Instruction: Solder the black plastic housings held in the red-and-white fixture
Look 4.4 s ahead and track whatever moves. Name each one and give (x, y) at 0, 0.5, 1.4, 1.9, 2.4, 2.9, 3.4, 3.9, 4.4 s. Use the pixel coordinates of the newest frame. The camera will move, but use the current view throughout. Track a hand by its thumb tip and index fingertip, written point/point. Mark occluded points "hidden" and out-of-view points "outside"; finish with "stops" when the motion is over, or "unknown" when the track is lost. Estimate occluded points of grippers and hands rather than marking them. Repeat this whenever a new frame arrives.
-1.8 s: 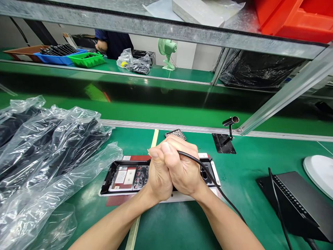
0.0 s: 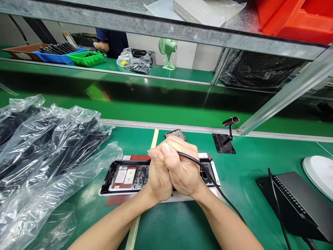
soldering iron with yellowish handle and black cord: (172, 163) (171, 164) (172, 164) (170, 169) (162, 172) (154, 178) (150, 180) (149, 181) (153, 179)
left hand: (157, 151)/(177, 161) (156, 150)/(172, 164) (157, 150)/(180, 162) (161, 150)/(185, 160) (142, 162)/(182, 163) (158, 162)/(154, 169) (165, 172)/(158, 174) stops
right hand: (161, 145)/(160, 167) (161, 145)/(159, 167) (161, 147)/(159, 167) (164, 147)/(153, 165) (170, 146)/(151, 156) (176, 149)/(166, 170) (177, 154)/(159, 175) (174, 155)/(157, 175) (181, 154)/(159, 175)

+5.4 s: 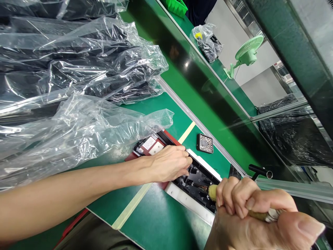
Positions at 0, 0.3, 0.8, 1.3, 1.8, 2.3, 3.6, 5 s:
soldering iron with yellowish handle and black cord: (215, 193) (215, 193) (215, 194) (216, 194) (216, 194) (218, 195) (221, 198) (217, 193)
right hand: (305, 217)/(251, 211) (304, 216)/(251, 212) (304, 219)/(253, 215) (306, 219)/(254, 216) (309, 221)/(253, 215) (318, 226)/(255, 218) (325, 234)/(266, 231) (316, 216)/(260, 214)

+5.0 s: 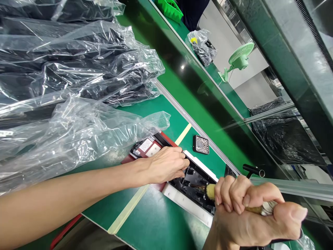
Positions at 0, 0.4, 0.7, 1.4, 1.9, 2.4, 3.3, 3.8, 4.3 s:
soldering iron with yellowish handle and black cord: (213, 192) (212, 192) (211, 191) (211, 190) (211, 190) (212, 191) (224, 188) (222, 183) (219, 180)
right hand: (300, 209)/(251, 210) (294, 206)/(249, 206) (291, 204)/(248, 206) (287, 202)/(247, 205) (294, 203)/(248, 205) (297, 206)/(249, 208) (322, 215)/(266, 209) (318, 212)/(260, 202) (298, 194)/(257, 197)

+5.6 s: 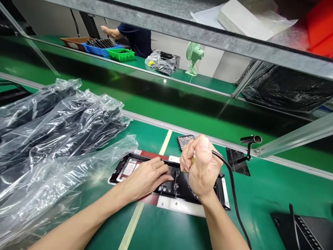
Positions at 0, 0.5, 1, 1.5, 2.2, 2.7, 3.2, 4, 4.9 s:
soldering iron with yellowish handle and black cord: (191, 162) (191, 160) (189, 161) (191, 164) (195, 165) (194, 164) (196, 160) (190, 157) (186, 156)
left hand: (171, 177)/(166, 178) (171, 174)/(167, 178) (167, 169)/(165, 175) (174, 149)/(182, 155) (185, 133)/(192, 137) (205, 132)/(203, 125) (240, 158)/(223, 152) (220, 147)/(222, 150) (214, 138)/(217, 149)
right hand: (199, 141)/(191, 159) (195, 141)/(192, 165) (189, 139)/(186, 161) (193, 141)/(187, 160) (201, 134)/(190, 152) (195, 133)/(190, 150) (200, 137)/(190, 156) (225, 147)/(184, 146) (218, 141)/(185, 145)

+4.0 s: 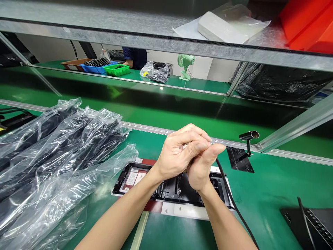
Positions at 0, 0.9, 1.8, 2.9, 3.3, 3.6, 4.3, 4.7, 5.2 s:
left hand: (208, 146)/(213, 150) (203, 139)/(209, 149) (205, 141)/(208, 149) (202, 140)/(208, 149) (203, 141)/(207, 150) stops
right hand: (216, 146)/(179, 150) (207, 141)/(180, 148) (206, 143)/(176, 151) (207, 143)/(176, 151) (207, 142)/(182, 154) (208, 143)/(178, 153) (208, 147)/(180, 155) (209, 147)/(183, 156) (208, 146)/(184, 156)

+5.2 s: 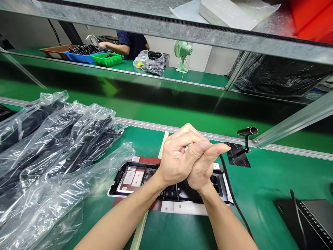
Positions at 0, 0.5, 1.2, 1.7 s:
right hand: (214, 148)/(185, 157) (214, 147)/(183, 157) (212, 147)/(189, 158) (208, 150)/(177, 154)

